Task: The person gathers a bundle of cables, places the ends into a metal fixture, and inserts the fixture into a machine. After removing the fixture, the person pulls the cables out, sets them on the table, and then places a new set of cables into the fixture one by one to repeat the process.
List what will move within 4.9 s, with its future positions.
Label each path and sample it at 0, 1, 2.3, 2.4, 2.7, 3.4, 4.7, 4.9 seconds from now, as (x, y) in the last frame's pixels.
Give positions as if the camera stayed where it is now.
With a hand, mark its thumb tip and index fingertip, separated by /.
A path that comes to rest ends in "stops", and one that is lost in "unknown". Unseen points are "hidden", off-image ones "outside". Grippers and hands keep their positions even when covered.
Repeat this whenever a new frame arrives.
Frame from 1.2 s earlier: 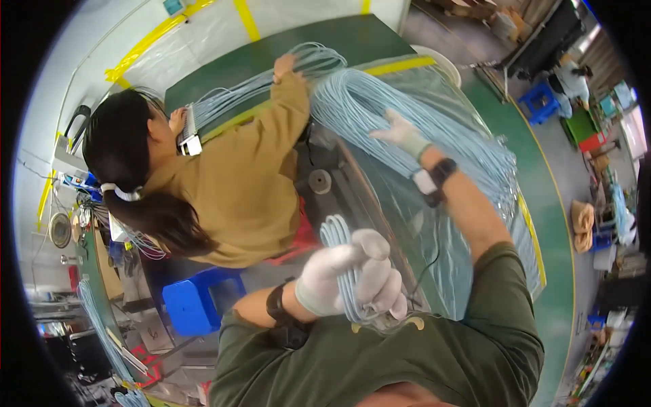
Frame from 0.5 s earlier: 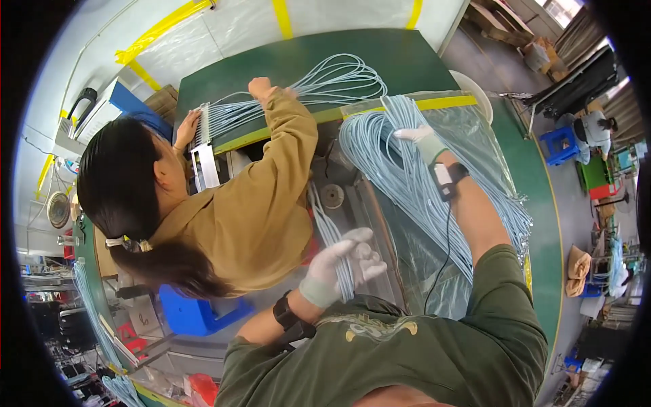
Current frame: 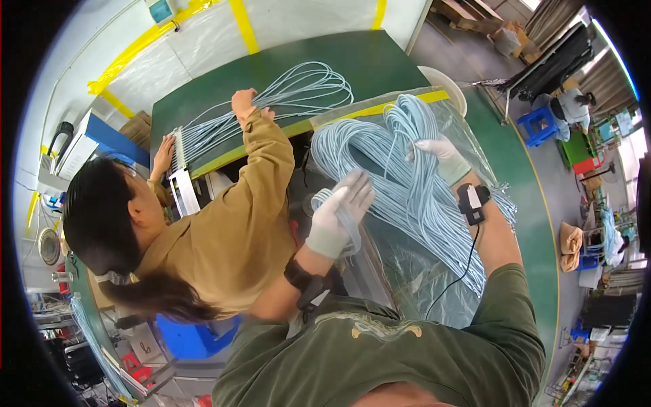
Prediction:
thick bundle of light blue cables: (425, 163) (418, 167) (428, 245) (434, 257) outside hidden outside outside
left hand: (343, 190)/(359, 172) (345, 193)/(362, 179) (433, 302)/(458, 270) (438, 319)/(468, 283) unknown
right hand: (419, 142)/(409, 140) (409, 140)/(399, 135) (427, 315)/(447, 275) (435, 325)/(458, 287) (451, 387)/(452, 371) (404, 405)/(393, 402) unknown

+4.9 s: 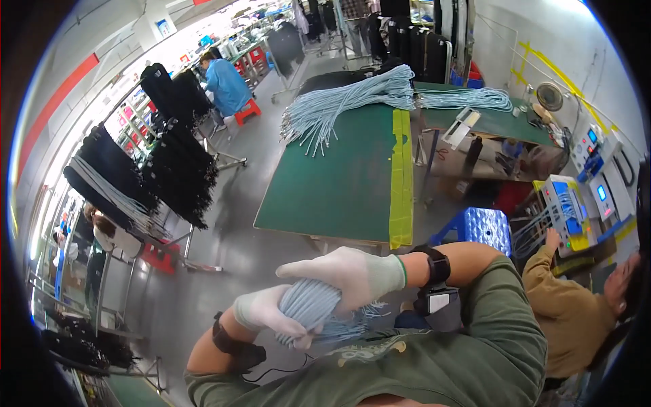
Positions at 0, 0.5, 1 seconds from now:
thick bundle of light blue cables: (309, 304) (268, 203) (350, 176)
left hand: (297, 339)/(318, 333) (232, 262)/(210, 249) (361, 210)/(345, 205)
right hand: (330, 316)/(282, 268) (251, 188)/(227, 167) (374, 112)/(375, 113)

